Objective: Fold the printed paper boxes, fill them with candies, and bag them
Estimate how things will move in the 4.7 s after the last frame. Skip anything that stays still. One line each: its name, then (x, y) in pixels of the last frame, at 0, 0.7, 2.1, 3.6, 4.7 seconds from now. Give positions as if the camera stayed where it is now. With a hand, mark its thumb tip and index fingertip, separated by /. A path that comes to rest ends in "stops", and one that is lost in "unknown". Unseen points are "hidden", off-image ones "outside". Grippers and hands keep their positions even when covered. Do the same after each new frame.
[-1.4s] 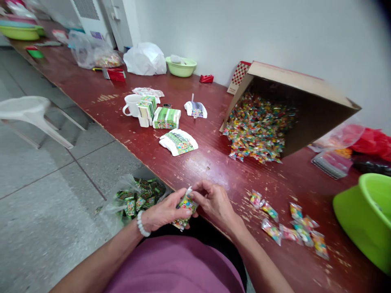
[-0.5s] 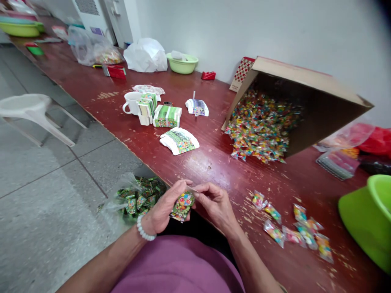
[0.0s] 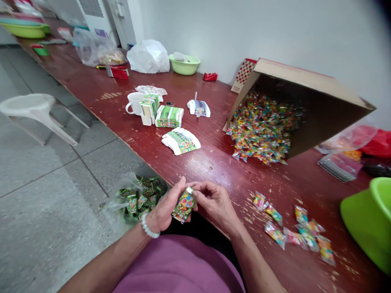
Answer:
green printed paper box: (184, 206) (178, 200) hidden hidden hidden
green printed paper box: (185, 142) (185, 142) (186, 140) (197, 192) (194, 204)
left hand: (187, 179)/(201, 185) (181, 180)/(187, 180) (185, 150)/(181, 146) (198, 193)/(190, 180) (198, 190)/(200, 188)
right hand: (191, 192)/(191, 195) (175, 212)/(176, 181) (197, 180)/(199, 171) (204, 184)/(202, 175) (206, 191)/(203, 191)

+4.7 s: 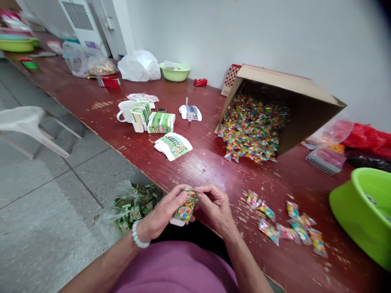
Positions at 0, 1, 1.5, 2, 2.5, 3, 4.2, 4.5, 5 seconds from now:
green printed paper box: (185, 208) (179, 211) (178, 207) (182, 206) (182, 204) (178, 204) (175, 192) (170, 187) (165, 190)
small clear candy packet: hidden hidden hidden hidden hidden hidden hidden (225, 157) (216, 161)
left hand: (188, 193)/(192, 191) (184, 187)/(195, 206) (183, 184)/(193, 205) (188, 183)/(194, 203) (189, 181)/(196, 202) (186, 182)/(197, 196) (180, 175)/(190, 179) (180, 182)/(180, 180) (173, 189)/(170, 186)
right hand: (197, 194)/(194, 194) (190, 196)/(186, 197) (189, 194)/(184, 195) (193, 188)/(192, 192) (196, 190)/(195, 191) (194, 193)/(192, 197) (211, 166)/(215, 157) (212, 170)/(218, 160) (217, 169)/(213, 163)

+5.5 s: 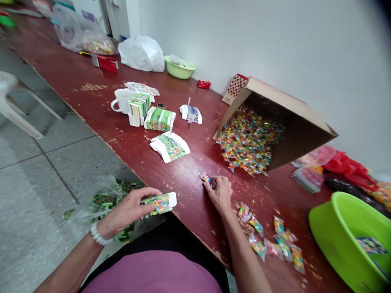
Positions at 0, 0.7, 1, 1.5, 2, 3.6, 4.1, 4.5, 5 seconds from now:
green printed paper box: (159, 204) (157, 203) (174, 209) (175, 215) (174, 216) (173, 221) (171, 223) (171, 226) (169, 226)
small clear candy packet: (206, 179) (205, 183) (192, 201) hidden hidden hidden hidden hidden hidden
left hand: (161, 205)/(163, 198) (163, 205)/(166, 197) (180, 217)/(184, 211) (180, 204)/(188, 202) (182, 197)/(187, 195) (182, 199)/(190, 197) (179, 197)/(185, 208) (181, 199)/(188, 209) (179, 204)/(184, 206)
right hand: (206, 182)/(211, 178) (207, 184)/(208, 183) (197, 198)/(197, 193) (198, 198)/(196, 193) (187, 210)/(183, 209) unknown

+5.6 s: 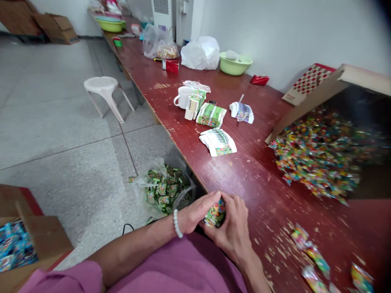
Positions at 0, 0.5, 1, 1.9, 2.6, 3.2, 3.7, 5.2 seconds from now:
green printed paper box: (222, 144) (222, 144) (222, 144) (221, 142) (233, 164) (241, 190) (237, 192) (255, 215)
green printed paper box: hidden hidden hidden hidden hidden hidden (227, 170) (236, 172)
left hand: (223, 193)/(230, 201) (176, 166)/(174, 159) (223, 151)/(217, 141) (216, 145)/(214, 143) (223, 160)/(218, 163) (242, 180)/(241, 192) (228, 165)/(229, 165) (271, 226)/(255, 233)
right hand: (206, 217)/(216, 194) (214, 198)/(221, 182) (215, 197)/(214, 189) (215, 198)/(214, 191) (248, 174)/(247, 170) (259, 182)/(251, 175) (254, 184)/(249, 183) (263, 215)/(263, 206)

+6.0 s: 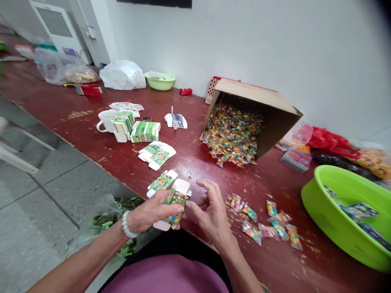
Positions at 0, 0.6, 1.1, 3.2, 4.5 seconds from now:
green printed paper box: (175, 205) (187, 204) (182, 213) (136, 260) (168, 196)
small clear candy packet: hidden hidden hidden (214, 168) (186, 196)
left hand: (189, 214)/(187, 214) (186, 204)/(182, 184) (188, 200)/(189, 201) (135, 261)/(144, 247) (183, 196)/(176, 189)
right hand: (189, 205)/(190, 195) (195, 196)/(198, 185) (191, 199)/(194, 194) (219, 164)/(218, 167) (190, 198)/(191, 195)

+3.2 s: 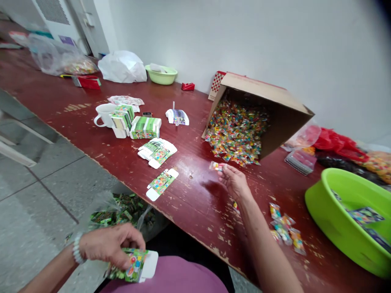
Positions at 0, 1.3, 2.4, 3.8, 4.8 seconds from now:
green printed paper box: (133, 265) (168, 198) (174, 211) (174, 216) (170, 223)
small clear candy packet: (216, 168) (188, 198) (197, 191) hidden hidden
left hand: (132, 267)/(142, 251) (184, 198)/(177, 190) (188, 213)/(184, 208) (182, 197)/(187, 191) (175, 197)/(188, 200)
right hand: (222, 164)/(220, 166) (192, 201)/(193, 197) (205, 192)/(204, 189) (185, 208)/(187, 195) unknown

